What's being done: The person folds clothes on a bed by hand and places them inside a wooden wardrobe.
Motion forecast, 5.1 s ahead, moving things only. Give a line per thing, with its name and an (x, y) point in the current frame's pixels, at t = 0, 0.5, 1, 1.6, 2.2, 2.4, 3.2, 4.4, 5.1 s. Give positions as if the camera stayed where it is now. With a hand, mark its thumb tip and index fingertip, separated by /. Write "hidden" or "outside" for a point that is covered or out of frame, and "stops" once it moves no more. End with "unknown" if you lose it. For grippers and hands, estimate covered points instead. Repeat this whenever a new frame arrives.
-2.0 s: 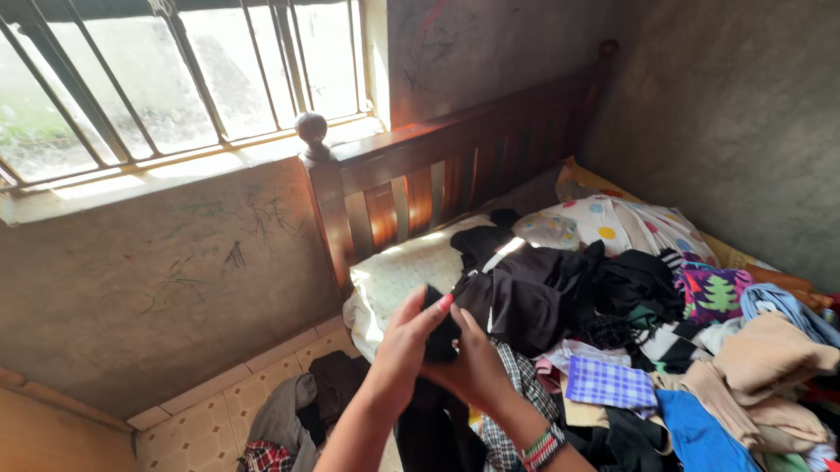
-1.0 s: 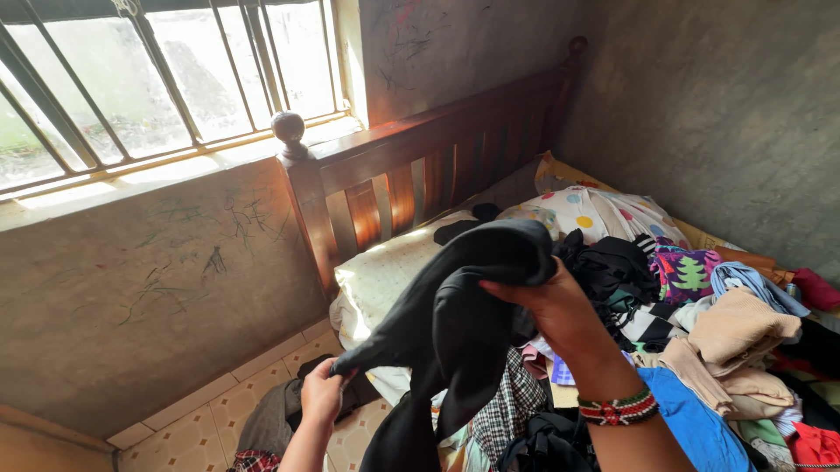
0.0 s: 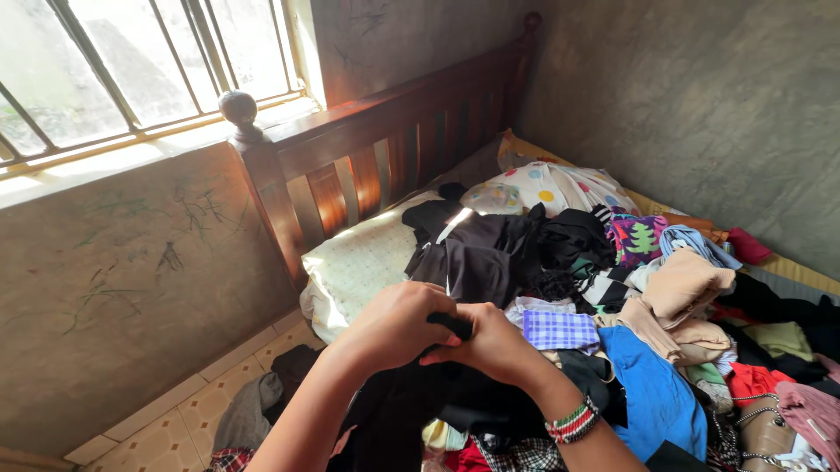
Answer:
black trousers: (433, 391) (483, 362) (491, 373) (453, 413) (354, 368) (332, 374) (389, 435) (411, 442) (368, 453)
left hand: (451, 344)/(452, 322) (428, 369)/(428, 324) (374, 416)/(374, 388) (297, 417)/(301, 406) (354, 432)/(347, 384) (328, 417)/(326, 384) (298, 376)/(309, 343) (359, 440)/(345, 399) (326, 409)/(308, 345)
right hand: (429, 365)/(428, 337) (469, 305)/(468, 307) (525, 300)/(513, 291) (562, 354)/(546, 352) (373, 441)/(374, 385) (364, 449)/(350, 382) (449, 387)/(456, 355) (456, 428)/(459, 356) (428, 425)/(418, 393)

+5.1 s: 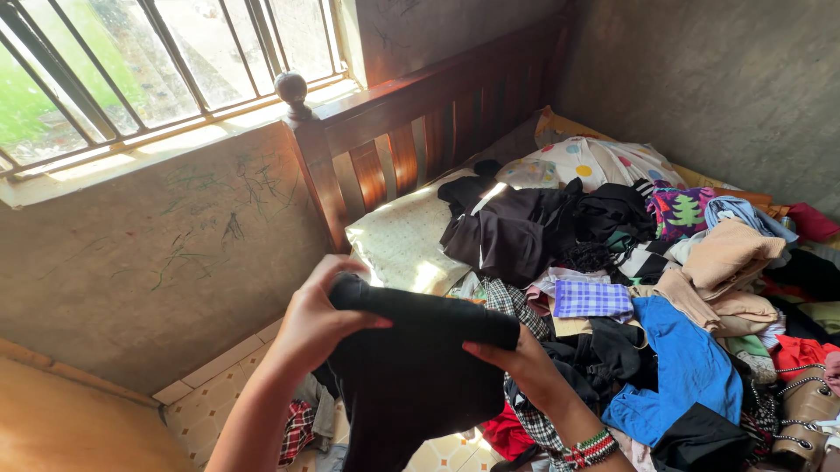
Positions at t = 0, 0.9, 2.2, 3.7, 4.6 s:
black trousers: (420, 364) (467, 351) (469, 354) (517, 354) (505, 338)
left hand: (386, 323)/(369, 274) (403, 324)/(396, 292) (370, 314)/(380, 294) (438, 327)/(427, 313) (440, 296)/(443, 295)
right hand: (470, 347)/(460, 325) (517, 280)/(519, 294) (529, 288)/(522, 277) (596, 284)/(576, 283) (588, 300)/(589, 252)

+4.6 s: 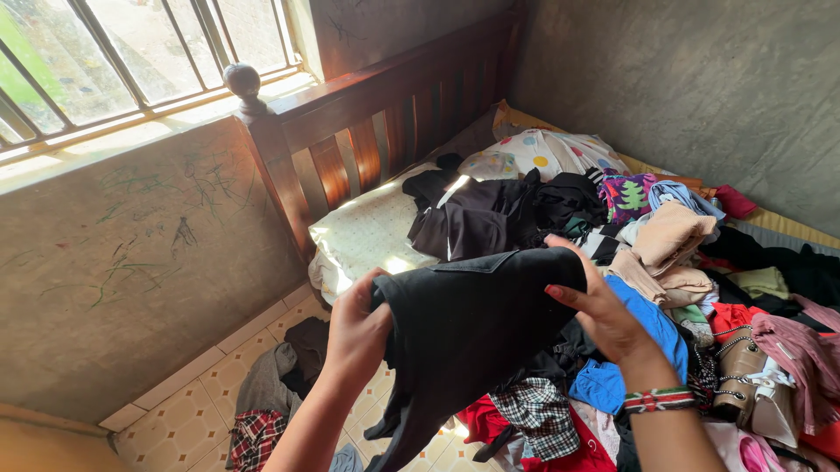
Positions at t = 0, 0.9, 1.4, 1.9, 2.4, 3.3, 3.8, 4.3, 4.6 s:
black trousers: (470, 334) (455, 343) (451, 352) (461, 358) (421, 346) (442, 322) (443, 333) (445, 333) (441, 321)
left hand: (402, 297)/(405, 295) (360, 285)/(360, 326) (364, 274)/(371, 313) (468, 310)/(410, 262) (466, 299)/(401, 255) (367, 288)/(342, 279) (359, 286)/(374, 309) (337, 306)/(366, 315) (363, 340)/(355, 310)
right hand: (549, 290)/(548, 242) (532, 250)/(529, 283) (533, 297)/(509, 294) (517, 295)/(483, 292) (506, 291)/(467, 288) (514, 295)/(493, 297) (504, 310)/(525, 250) (512, 289)/(530, 247) (510, 280)/(525, 226)

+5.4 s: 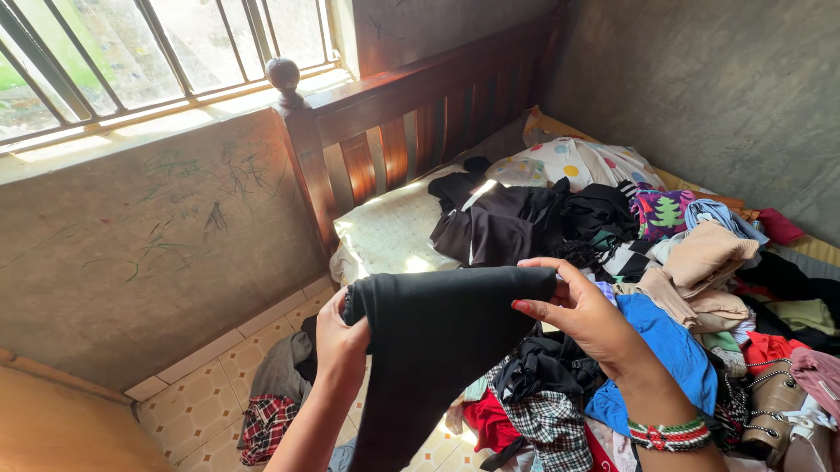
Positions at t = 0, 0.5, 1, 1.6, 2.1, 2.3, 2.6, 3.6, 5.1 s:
black trousers: (440, 338) (436, 337) (433, 343) (446, 353) (438, 340) (445, 344) (447, 357) (476, 343) (458, 354)
left hand: (379, 307)/(384, 299) (366, 294)/(384, 295) (387, 306)/(397, 304) (395, 325)/(403, 301) (334, 290)/(368, 286) (350, 286)/(376, 294) (364, 286)/(384, 312) (404, 329)/(398, 264) (359, 289)/(394, 304)
right hand: (523, 309)/(523, 271) (514, 297)/(525, 259) (503, 276)/(502, 266) (499, 273)/(496, 276) (517, 285)/(504, 277) (514, 281)/(501, 283) (524, 282)/(507, 291) (556, 292)/(527, 295) (541, 294)/(524, 293)

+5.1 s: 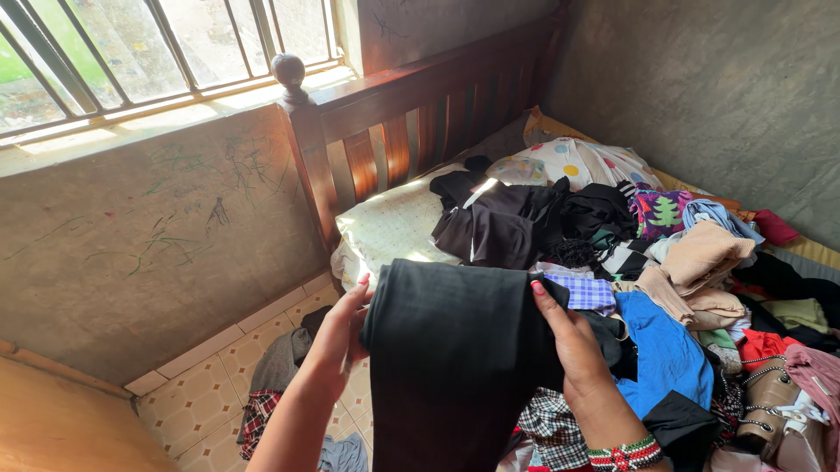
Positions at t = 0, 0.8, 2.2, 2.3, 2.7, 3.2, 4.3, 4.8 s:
black trousers: (459, 347) (477, 312) (476, 333) (474, 342) (448, 330) (446, 319) (482, 321) (476, 322)
left hand: (362, 283)/(396, 298) (431, 303)/(440, 308) (438, 279)/(402, 229) (480, 291)/(454, 237) (532, 297)/(498, 247) (558, 357)/(550, 285) (416, 321)/(411, 244) (415, 310)/(413, 254)
right hand: (542, 289)/(526, 288) (575, 284)/(550, 285) (546, 280)/(524, 282) (536, 284)/(516, 284) (527, 293)/(515, 283) (557, 289)/(535, 278) (562, 264)/(536, 267) (585, 286)/(551, 262)

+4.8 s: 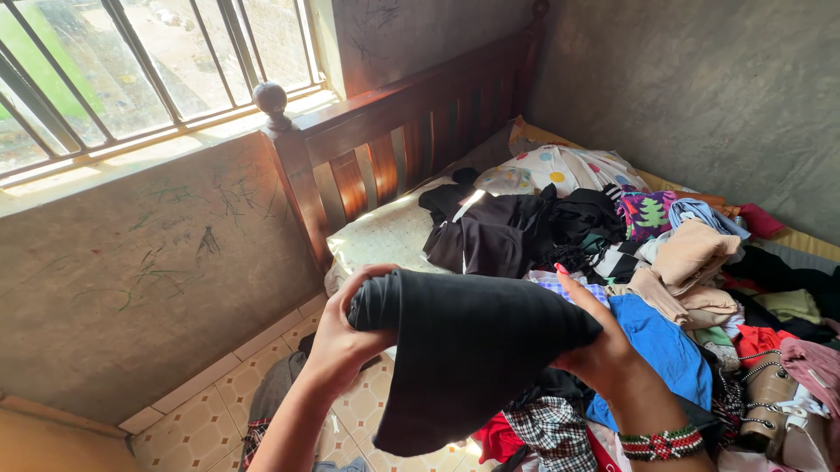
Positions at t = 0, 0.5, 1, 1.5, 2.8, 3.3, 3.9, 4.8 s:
black trousers: (470, 341) (458, 343) (467, 347) (482, 328) (493, 322) (491, 325) (467, 327) (458, 355)
left hand: (408, 332)/(403, 276) (368, 298)/(382, 291) (369, 280)/(387, 279) (391, 300)/(410, 315) (431, 341)/(431, 351) (416, 344)/(416, 338) (411, 343)/(394, 308) (409, 339)/(393, 284)
right hand: (576, 299)/(542, 275) (556, 314)/(544, 297) (546, 297)/(521, 292) (581, 283)/(550, 274) (598, 284)/(555, 273) (603, 281)/(562, 269) (566, 301)/(524, 293) (544, 346)/(516, 352)

